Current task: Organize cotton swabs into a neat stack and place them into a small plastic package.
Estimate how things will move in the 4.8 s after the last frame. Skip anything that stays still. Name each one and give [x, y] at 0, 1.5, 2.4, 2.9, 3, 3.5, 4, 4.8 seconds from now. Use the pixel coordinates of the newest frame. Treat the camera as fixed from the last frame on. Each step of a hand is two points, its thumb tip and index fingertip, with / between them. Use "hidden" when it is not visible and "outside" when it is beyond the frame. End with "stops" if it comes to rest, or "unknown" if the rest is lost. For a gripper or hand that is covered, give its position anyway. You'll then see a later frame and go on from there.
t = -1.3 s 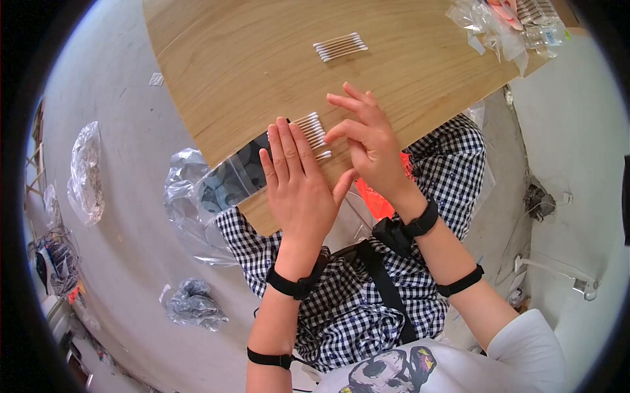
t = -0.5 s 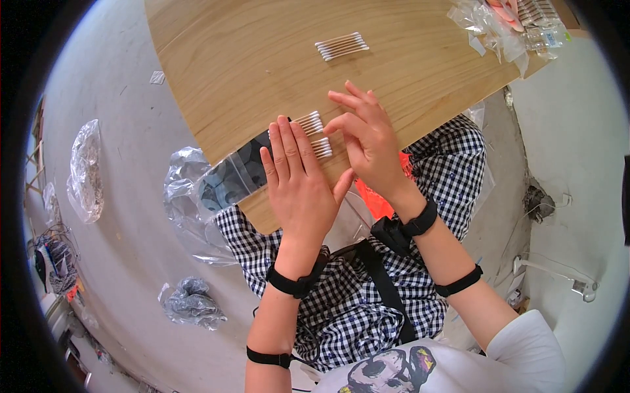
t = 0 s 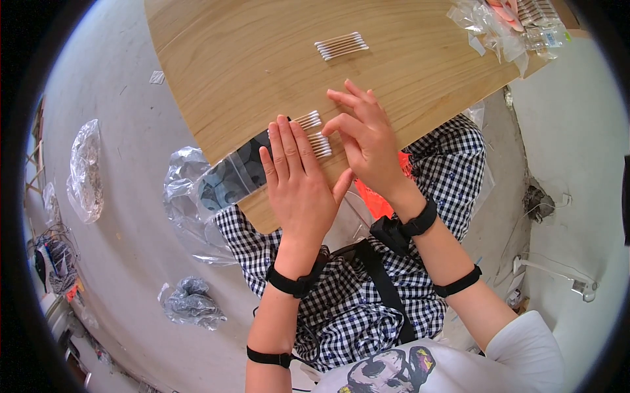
wide row of cotton swabs: [306, 137] [292, 158] [270, 155] [266, 159] [266, 159] [267, 159] [261, 164] [261, 163]
small clear plastic bag: [226, 182] [226, 182] [243, 174] [244, 174] [244, 173] [245, 173] [244, 176] hidden
right hand: [340, 131]/[329, 129] [287, 126]/[280, 90] [262, 128]/[243, 101] [259, 128]/[234, 103] unknown

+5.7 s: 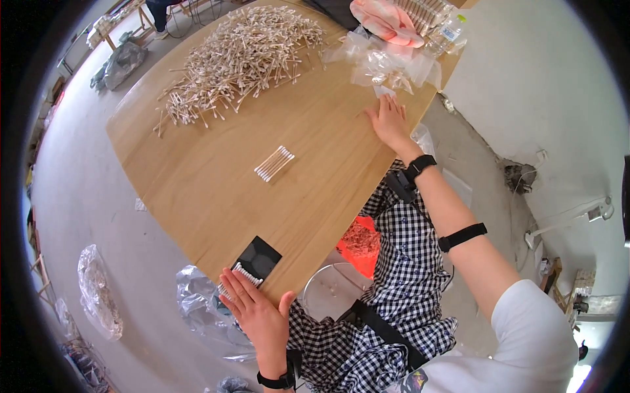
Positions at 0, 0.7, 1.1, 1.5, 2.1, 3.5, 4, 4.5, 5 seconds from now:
yellow label card: [384, 92] [334, 223] [300, 278] [271, 293] [253, 259] [246, 275] stops
left hand: [289, 291]/[234, 273] [269, 289]/[215, 279] [284, 298]/[255, 279] [269, 303]/[256, 295] [231, 286]/[211, 280] stops
right hand: [367, 108]/[383, 93] [346, 232]/[334, 227] [296, 274]/[293, 268] [276, 297]/[274, 290] [252, 260]/[261, 257] [254, 275]/[256, 266] [248, 278]/[250, 266] [256, 286]/[251, 273] [262, 291]/[256, 277]

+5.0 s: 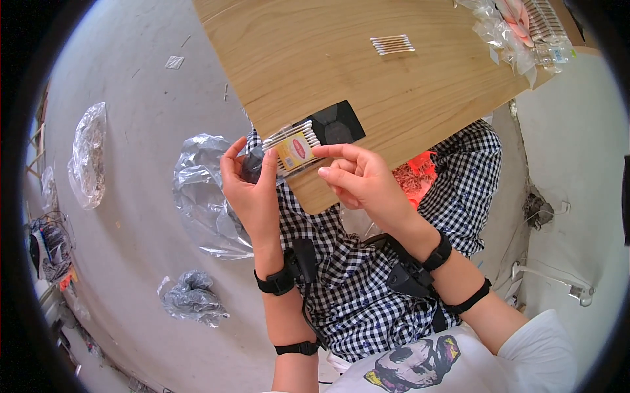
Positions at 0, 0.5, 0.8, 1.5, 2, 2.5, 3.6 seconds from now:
yellow label card: [294, 150] [293, 152] [291, 154] [283, 158] stops
small row of cotton swabs: [392, 44] [392, 44] [392, 44] [392, 44] [398, 47] [399, 59] [404, 74]
left hand: [268, 151]/[244, 141] [270, 152]/[246, 140] [273, 152]/[252, 143] [245, 150]/[218, 139] [413, 86]/[385, 42] [397, 83]/[383, 50] [386, 83]/[395, 69]
right hand: [321, 170]/[312, 153] [347, 124]/[342, 101] [324, 118]/[304, 93] [357, 79]/[367, 46] [413, 42]/[407, 12] [380, 12]/outside [416, 49]/[416, 37]

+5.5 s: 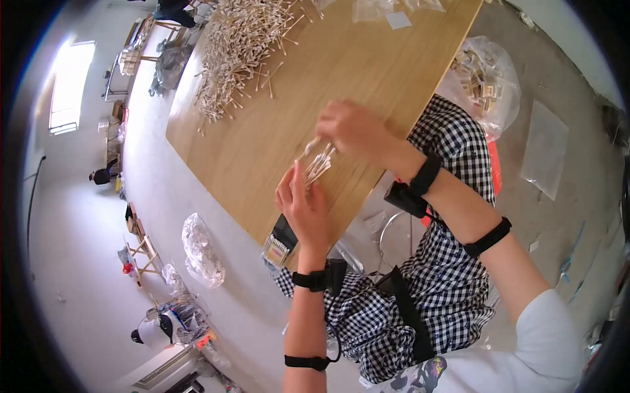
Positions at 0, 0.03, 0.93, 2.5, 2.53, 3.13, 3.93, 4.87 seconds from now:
left hand: [314, 184]/[302, 164] [316, 184]/[299, 163] [358, 177]/[306, 157] [304, 170]/[298, 171] [304, 170]/[298, 171] [289, 185]/[285, 186] [298, 175]/[291, 168] [325, 202]/[324, 200]
right hand: [332, 128]/[327, 129] [325, 138]/[321, 139] [327, 121]/[316, 117] stops

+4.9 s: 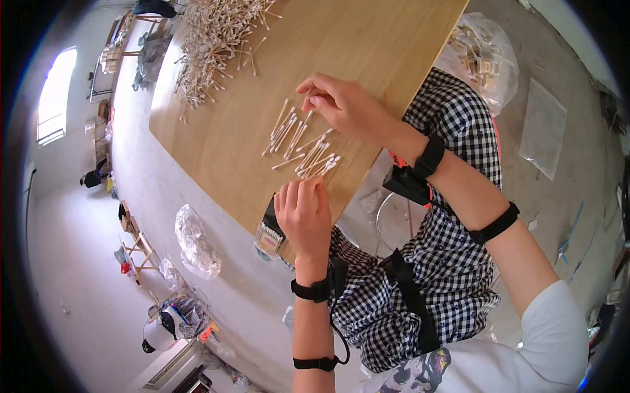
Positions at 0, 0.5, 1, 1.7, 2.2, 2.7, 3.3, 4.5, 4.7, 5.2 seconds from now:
small row of cotton swabs: [307, 150] [309, 153] [307, 153] [310, 152] [309, 149] [309, 149] [310, 157] [296, 144] [298, 145] [299, 151]
left hand: [320, 185]/[319, 182] [326, 188]/[326, 182] [320, 186]/[317, 183] [323, 175]/[317, 172] [378, 171]/[322, 145] [347, 162]/[300, 145] [283, 178]/[278, 176] [252, 162]/[244, 152] [241, 165]/[245, 147] [234, 172]/[249, 140]

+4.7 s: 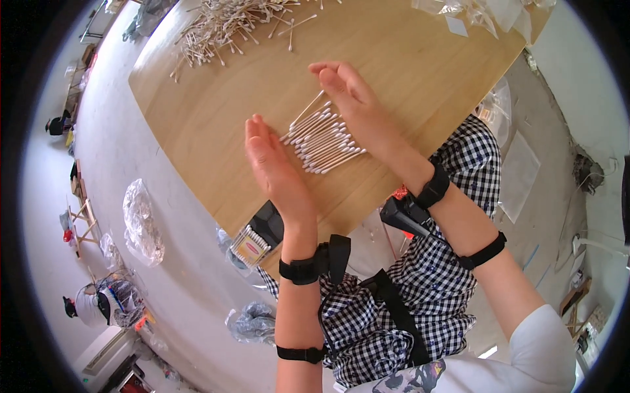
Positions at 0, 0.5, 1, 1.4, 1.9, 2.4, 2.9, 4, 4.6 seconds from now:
small row of cotton swabs: [320, 139] [324, 146] [324, 145] [328, 139] [322, 138] [316, 137] [322, 137] [325, 156] [330, 162]
right hand: [326, 71]/[318, 70] [340, 91]/[318, 90] [350, 86]/[322, 83] [368, 84]/[332, 81] [368, 83]/[333, 81] [366, 83]/[334, 79] [364, 83]/[336, 80] [345, 98]/[312, 93] [362, 108]/[328, 100]

